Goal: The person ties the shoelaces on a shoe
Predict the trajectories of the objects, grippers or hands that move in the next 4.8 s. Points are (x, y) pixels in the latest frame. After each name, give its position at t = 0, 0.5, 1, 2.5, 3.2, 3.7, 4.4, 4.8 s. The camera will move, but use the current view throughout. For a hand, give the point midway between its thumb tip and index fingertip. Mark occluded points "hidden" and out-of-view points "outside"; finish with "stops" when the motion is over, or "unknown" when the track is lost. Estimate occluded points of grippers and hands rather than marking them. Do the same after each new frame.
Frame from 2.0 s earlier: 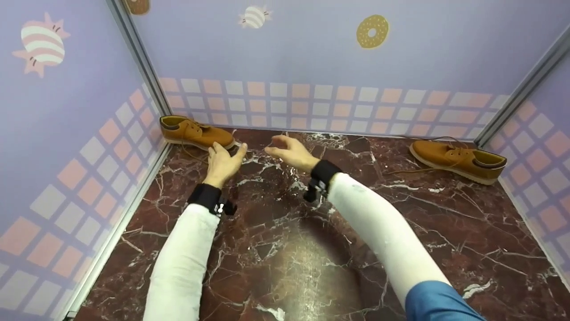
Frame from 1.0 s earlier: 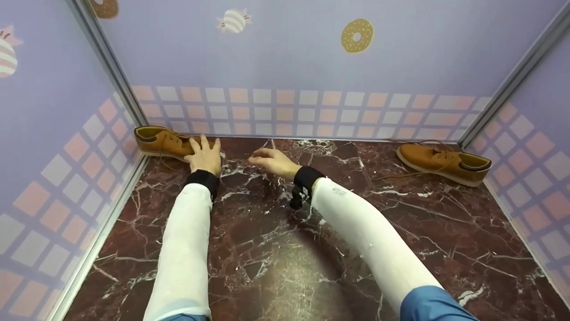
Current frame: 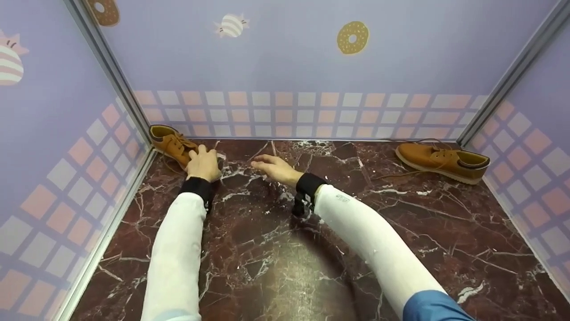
tan leather lace-up shoe: (176, 148) (189, 154) (210, 165) (244, 175) (287, 202) (304, 207) (318, 232) (318, 232)
left hand: (213, 158) (222, 167) (244, 181) (207, 158) (275, 188) (292, 199) (316, 232) (313, 226)
right hand: (250, 159) (249, 167) (248, 172) (271, 163) (301, 164) (309, 177) (321, 217) (324, 218)

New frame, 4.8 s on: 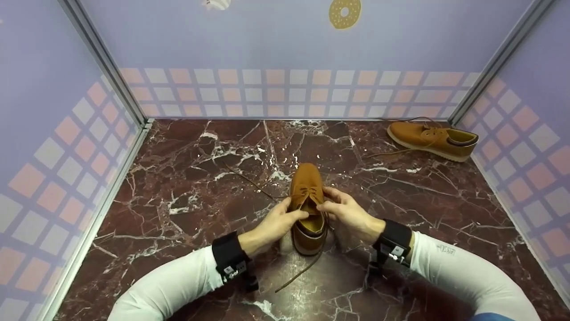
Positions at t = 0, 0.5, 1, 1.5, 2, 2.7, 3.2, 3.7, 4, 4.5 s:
left hand: (304, 202) (288, 184) (287, 175) (280, 173) (278, 176) (279, 172) (288, 160) (328, 182) (328, 176) (324, 175)
right hand: (315, 194) (319, 208) (322, 199) (338, 178) (328, 193) (321, 194) (322, 194) (320, 196) (322, 197) (324, 194)

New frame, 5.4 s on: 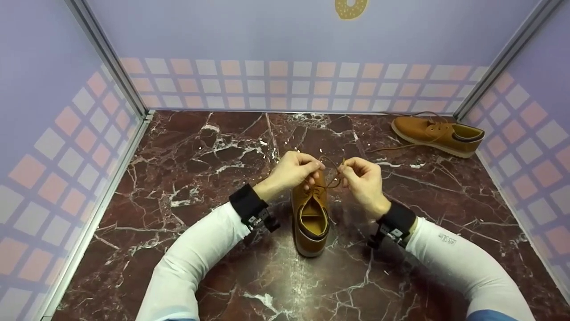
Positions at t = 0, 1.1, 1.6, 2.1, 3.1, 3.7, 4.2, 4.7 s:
left hand: (319, 164) (316, 175) (317, 177) (317, 173) (317, 170) (316, 165) stops
right hand: (337, 166) (319, 143) (308, 144) (325, 163) (329, 170) (327, 158) (326, 156) (312, 174)

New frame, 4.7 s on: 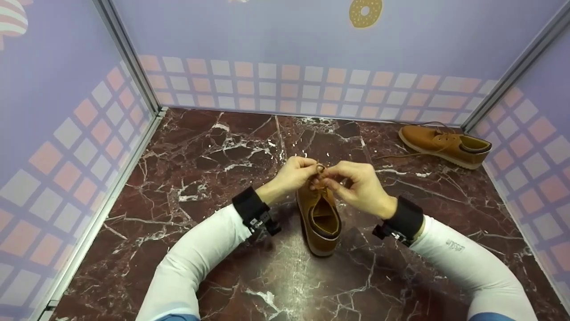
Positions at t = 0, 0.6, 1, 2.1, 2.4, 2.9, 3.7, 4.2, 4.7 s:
left hand: (321, 169) (320, 168) (320, 168) (316, 170) (312, 167) (313, 168) (301, 152) (278, 144) (260, 157)
right hand: (320, 176) (327, 184) (327, 184) (335, 160) (342, 153) (339, 155) (347, 139) (356, 137) (367, 157)

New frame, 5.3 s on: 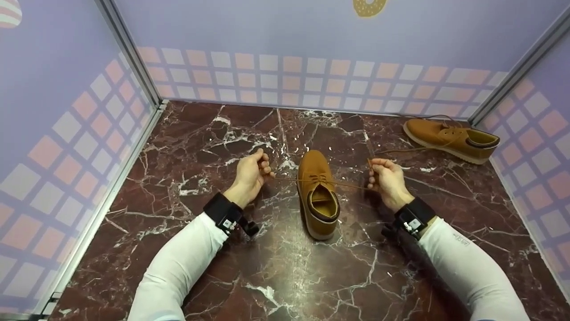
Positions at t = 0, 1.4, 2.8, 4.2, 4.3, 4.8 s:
left hand: (261, 150) (303, 182) (306, 185) (311, 163) stops
right hand: (368, 160) (332, 181) (332, 185) (326, 193) (326, 193) (332, 188)

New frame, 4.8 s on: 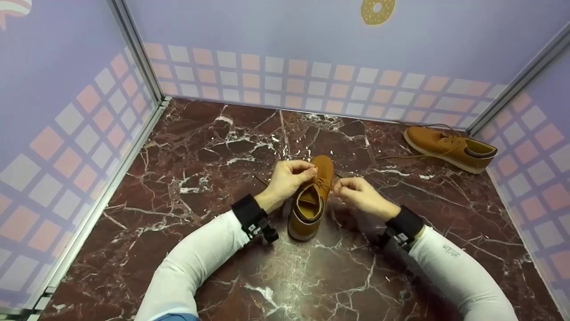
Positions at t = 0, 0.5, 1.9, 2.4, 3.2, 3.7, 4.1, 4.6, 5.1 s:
left hand: (314, 167) (314, 168) (309, 167) (311, 166) (313, 170) (311, 167) (301, 175) (294, 182) (287, 173)
right hand: (334, 192) (347, 171) (270, 123) (307, 156) (310, 169) stops

